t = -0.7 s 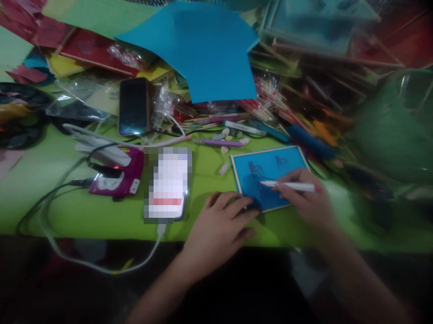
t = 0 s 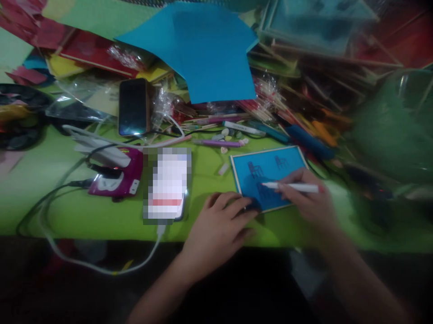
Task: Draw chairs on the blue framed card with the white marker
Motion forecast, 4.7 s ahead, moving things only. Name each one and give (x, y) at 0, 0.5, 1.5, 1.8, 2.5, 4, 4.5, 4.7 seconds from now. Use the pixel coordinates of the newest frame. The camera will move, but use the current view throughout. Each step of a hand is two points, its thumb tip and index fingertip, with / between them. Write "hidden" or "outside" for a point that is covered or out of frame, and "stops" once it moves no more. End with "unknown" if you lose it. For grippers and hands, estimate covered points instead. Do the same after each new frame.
white marker with red end: (291, 186) (310, 183) (303, 193) (293, 193) (290, 193) stops
right hand: (278, 182)/(284, 186) (298, 180)/(301, 177) (285, 190)/(288, 191) (278, 190)/(283, 192) stops

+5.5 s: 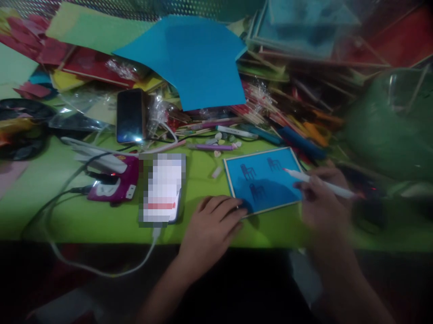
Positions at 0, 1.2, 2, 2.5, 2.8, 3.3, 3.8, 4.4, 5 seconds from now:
white marker with red end: (321, 184) (309, 182) (309, 183) (307, 182) (311, 185) (313, 186) (312, 187) (312, 189) (312, 185)
left hand: (242, 220)/(248, 213) (283, 239)/(286, 217) (285, 236)/(288, 212) (286, 232)/(289, 209) stops
right hand: (308, 176)/(312, 176) (295, 180)/(299, 181) (295, 180)/(299, 182) (293, 180)/(297, 183) (296, 183)/(300, 188) (298, 182)/(303, 187) (297, 183)/(303, 188) (298, 186)/(302, 190) (297, 181)/(300, 185)

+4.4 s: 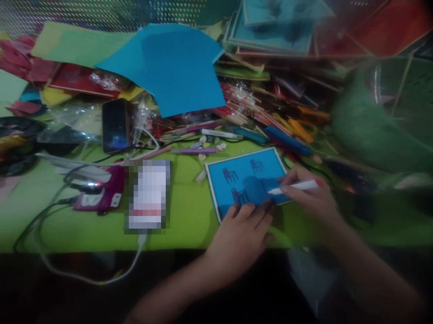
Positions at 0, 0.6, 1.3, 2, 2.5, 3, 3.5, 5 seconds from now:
white marker with red end: (294, 187) (295, 183) (295, 183) (299, 181) (301, 183) (303, 184) (321, 179) (307, 171)
left hand: (272, 232)/(274, 208) (273, 234)/(275, 209) (273, 234)/(275, 209) (269, 232)/(274, 208) (272, 232)/(274, 208) (268, 230)/(274, 207) (268, 230)/(276, 207) (222, 162)/(230, 156)
right hand: (281, 185)/(286, 189) (280, 181)/(285, 184) (282, 180)/(287, 185) (285, 177)/(291, 183) (287, 181)/(293, 186) (288, 182)/(294, 188) (306, 172)/(310, 175) (319, 169)/(300, 162)

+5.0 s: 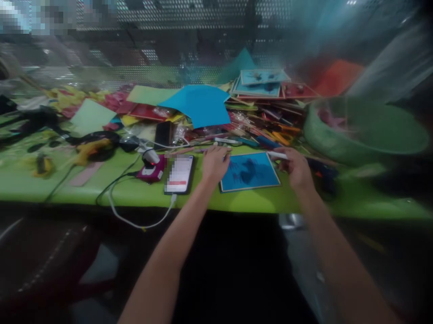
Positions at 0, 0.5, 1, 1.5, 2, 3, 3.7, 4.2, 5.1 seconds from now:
left hand: (227, 155)/(232, 151) (220, 147)/(220, 135) (215, 144)/(216, 140) (198, 140)/(205, 137) (225, 147)/(231, 151) (202, 141)/(209, 139) (219, 148)/(225, 148) (227, 189)/(231, 189) (228, 190)/(233, 190)
right hand: (284, 152)/(276, 151) (284, 155)/(279, 152) (287, 152)/(280, 151) (293, 150)/(284, 152) (289, 150)/(282, 152) (292, 150)/(281, 149) (292, 149)/(281, 151) (289, 151)/(281, 151) (270, 160)/(266, 158)

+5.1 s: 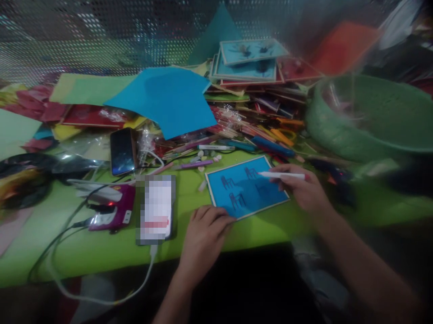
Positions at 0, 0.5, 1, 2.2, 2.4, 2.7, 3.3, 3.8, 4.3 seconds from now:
white marker with red end: (284, 176) (284, 179) (282, 179) (283, 182) (283, 182) (285, 183) (285, 184) (287, 179) (284, 180)
right hand: (278, 175)/(271, 171) (271, 181)/(274, 180) (271, 179)/(274, 180) (271, 182)/(274, 183) (272, 183)/(275, 184) (273, 184)/(276, 186) (274, 186)/(279, 187) (274, 180)/(279, 181) (273, 180)/(277, 182)

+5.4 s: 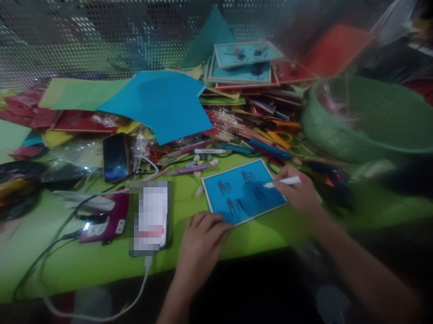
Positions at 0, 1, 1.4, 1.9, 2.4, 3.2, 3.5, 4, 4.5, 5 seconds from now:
white marker with red end: (283, 182) (286, 183) (288, 184) (291, 179) (282, 182) (276, 186) (277, 185) (279, 183) (276, 185) (275, 186)
right hand: (275, 182)/(278, 185) (275, 184)/(280, 186) (277, 185)/(281, 188) (278, 178)/(281, 180) (270, 182)/(271, 181) (265, 187)/(269, 188) (267, 186)/(270, 187) (269, 184)/(272, 185) (265, 186)/(269, 186) (264, 187)/(268, 187)

